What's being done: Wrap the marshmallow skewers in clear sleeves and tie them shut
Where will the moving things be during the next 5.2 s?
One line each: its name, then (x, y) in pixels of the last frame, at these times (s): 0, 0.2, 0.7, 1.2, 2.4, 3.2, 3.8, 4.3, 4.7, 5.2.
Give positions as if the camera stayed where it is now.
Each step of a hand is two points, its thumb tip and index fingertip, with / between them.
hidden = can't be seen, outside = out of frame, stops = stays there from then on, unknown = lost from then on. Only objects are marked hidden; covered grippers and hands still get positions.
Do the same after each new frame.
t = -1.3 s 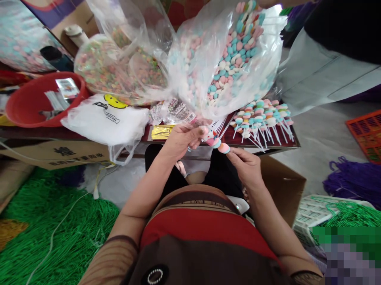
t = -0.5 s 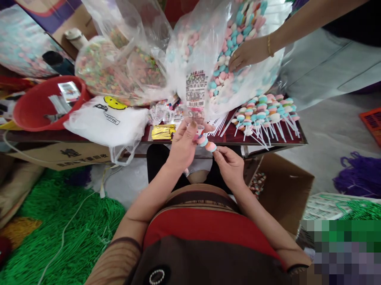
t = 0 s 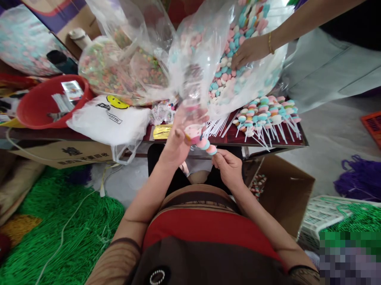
pastel marshmallow skewer: (203, 143) (203, 142) (201, 141) (204, 133) (192, 141) (194, 137) (198, 140) (197, 137) (199, 134) (195, 138)
clear printed sleeve: (193, 107) (175, 111) (171, 111) (189, 104) (158, 110) (164, 113) (169, 105) (166, 115) (173, 104) (168, 121)
left hand: (184, 129)/(196, 111) (192, 115)/(196, 114) (195, 122)/(198, 129) (194, 134)/(198, 113) (158, 102)/(169, 101) (176, 108)/(182, 109) (196, 122)/(203, 120) (182, 115)/(193, 106) (205, 126)/(208, 129) (180, 112)/(187, 115)
right hand: (213, 153)/(209, 152) (214, 152)/(211, 152) (212, 150)/(208, 161) (210, 153)/(204, 154) (212, 160)/(207, 159) (213, 159)/(209, 160) (213, 160)/(212, 169) (212, 156)/(208, 157) (214, 152)/(207, 154) (212, 154)/(207, 157)

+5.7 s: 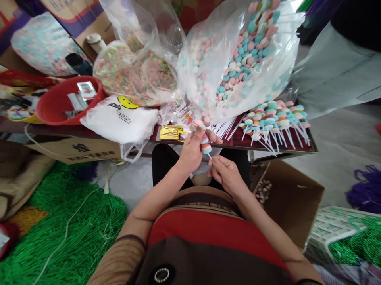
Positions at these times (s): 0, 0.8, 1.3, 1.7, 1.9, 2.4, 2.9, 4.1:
pastel marshmallow skewer: (203, 139) (210, 135) (210, 135) (210, 135) (211, 135) (208, 135) (205, 130) (204, 136)
clear printed sleeve: (186, 116) (188, 109) (191, 111) (192, 112) (193, 112) (192, 108) (193, 112) (197, 124)
left hand: (199, 120)/(208, 126) (187, 106)/(186, 116) (190, 112)/(188, 123) (192, 112)/(190, 124) (193, 115)/(191, 124) (204, 122)/(205, 121) (209, 126)/(212, 129) (199, 115)/(206, 121)
right hand: (213, 157)/(209, 165) (224, 152)/(221, 155) (224, 152)/(221, 155) (224, 152)/(221, 153) (224, 152)/(218, 155) (219, 152)/(215, 159) (216, 151)/(212, 150) (213, 149)/(212, 149)

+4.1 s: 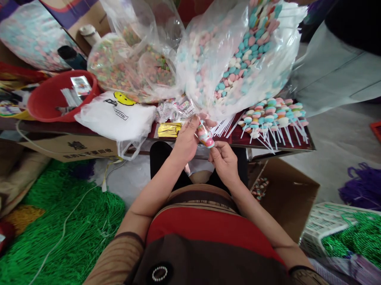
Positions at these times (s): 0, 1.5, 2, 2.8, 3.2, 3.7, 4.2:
pastel marshmallow skewer: (203, 133) (199, 131) (207, 127) (205, 128) (202, 125) (200, 123) (195, 127)
clear printed sleeve: (195, 121) (197, 127) (206, 124) (202, 123) (200, 121) (198, 120) (193, 125)
left hand: (198, 112)/(205, 118) (198, 118)/(202, 125) (210, 138)/(202, 137) (204, 142)/(206, 144) (200, 138)/(200, 140) (207, 142)/(204, 145) (198, 123)/(199, 124)
right hand: (212, 147)/(211, 147) (211, 149)/(208, 142) (211, 145)/(207, 145) (212, 146)/(208, 142) (213, 142)/(210, 141) (207, 148)/(205, 139) (210, 148)/(202, 142)

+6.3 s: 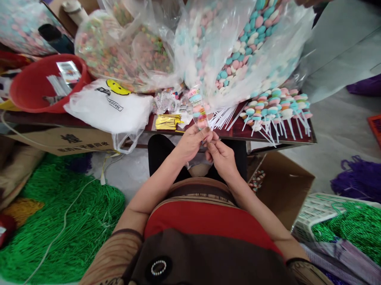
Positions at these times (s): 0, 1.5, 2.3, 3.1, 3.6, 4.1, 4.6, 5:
pastel marshmallow skewer: (199, 112) (221, 132) (218, 106) (196, 111) (200, 109) (199, 111) (217, 129) (222, 120)
clear printed sleeve: (199, 109) (222, 130) (218, 103) (195, 109) (199, 106) (197, 108) (217, 126) (225, 119)
left hand: (213, 125)/(215, 126) (212, 142)/(207, 152) (214, 134)/(210, 139) (199, 105)/(197, 104) (206, 112)/(200, 100) (207, 130)/(209, 134) (219, 147)/(211, 154) (208, 135)/(205, 136)
right hand: (207, 142)/(204, 149) (232, 103)/(222, 103) (206, 127)/(204, 131) (212, 134)/(208, 125) (200, 129)/(201, 140) (203, 130)/(200, 143) (230, 121)/(205, 122) (217, 114)/(215, 117)

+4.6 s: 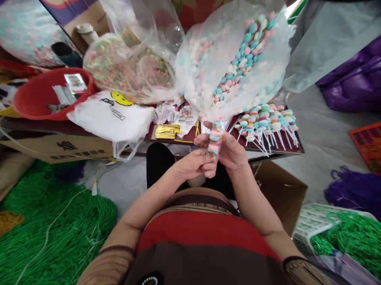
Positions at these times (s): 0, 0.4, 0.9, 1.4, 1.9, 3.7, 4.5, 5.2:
pastel marshmallow skewer: (215, 139) (220, 131) (224, 131) (164, 116) (165, 114) (193, 120) (197, 118) (210, 129)
clear printed sleeve: (215, 137) (222, 130) (226, 130) (164, 114) (165, 112) (194, 117) (197, 116) (212, 126)
gold twist tie: (183, 142) (183, 142) (183, 142) (183, 142) (179, 143) (188, 132) (190, 132) (198, 143)
left hand: (218, 156)/(209, 163) (206, 145)/(204, 145) (208, 146)/(206, 148) (169, 126)/(168, 132) (169, 121)/(170, 129) (188, 134)/(187, 140) (192, 127)/(191, 139) (201, 140)/(198, 151)
right hand: (226, 133)/(204, 132) (214, 126)/(213, 128) (214, 124)/(216, 133) (192, 135)/(190, 137) (187, 139)/(188, 141) (192, 133)/(193, 136) (194, 132)/(197, 135) (199, 144)/(202, 142)

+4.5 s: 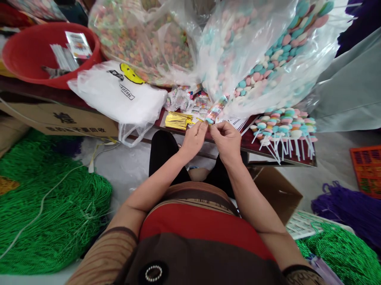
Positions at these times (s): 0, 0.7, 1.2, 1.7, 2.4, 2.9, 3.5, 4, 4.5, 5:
pastel marshmallow skewer: (216, 110) (231, 125) (219, 112) (204, 136) (217, 127) (234, 156) hidden hidden hidden hidden
clear printed sleeve: (217, 108) (235, 122) (221, 110) (203, 136) (216, 126) (234, 153) hidden hidden hidden hidden
gold twist tie: (208, 125) (218, 140) (210, 127) (218, 137) hidden hidden hidden hidden hidden hidden
pastel marshmallow skewer: hidden hidden hidden hidden hidden hidden (289, 127) (281, 126) (272, 125) (287, 97)
clear printed sleeve: (201, 104) (201, 104) (201, 104) (201, 104) (201, 104) (201, 104) (201, 104) (201, 108) (200, 106) (230, 112)
left hand: (208, 120)/(204, 132) (218, 136)/(213, 148) (209, 126)/(206, 137) (186, 107)/(222, 133) (206, 117)/(216, 145) (239, 171)/(234, 177) (228, 148)/(231, 151) (202, 102)/(198, 103) (197, 97)/(197, 96) (219, 116)/(221, 117)
right hand: (210, 125)/(212, 130) (217, 140)/(218, 138) (212, 125)/(214, 132) (215, 126)/(217, 131) (218, 124)/(220, 128) (241, 152)/(238, 155) (273, 148)/(270, 144) unknown

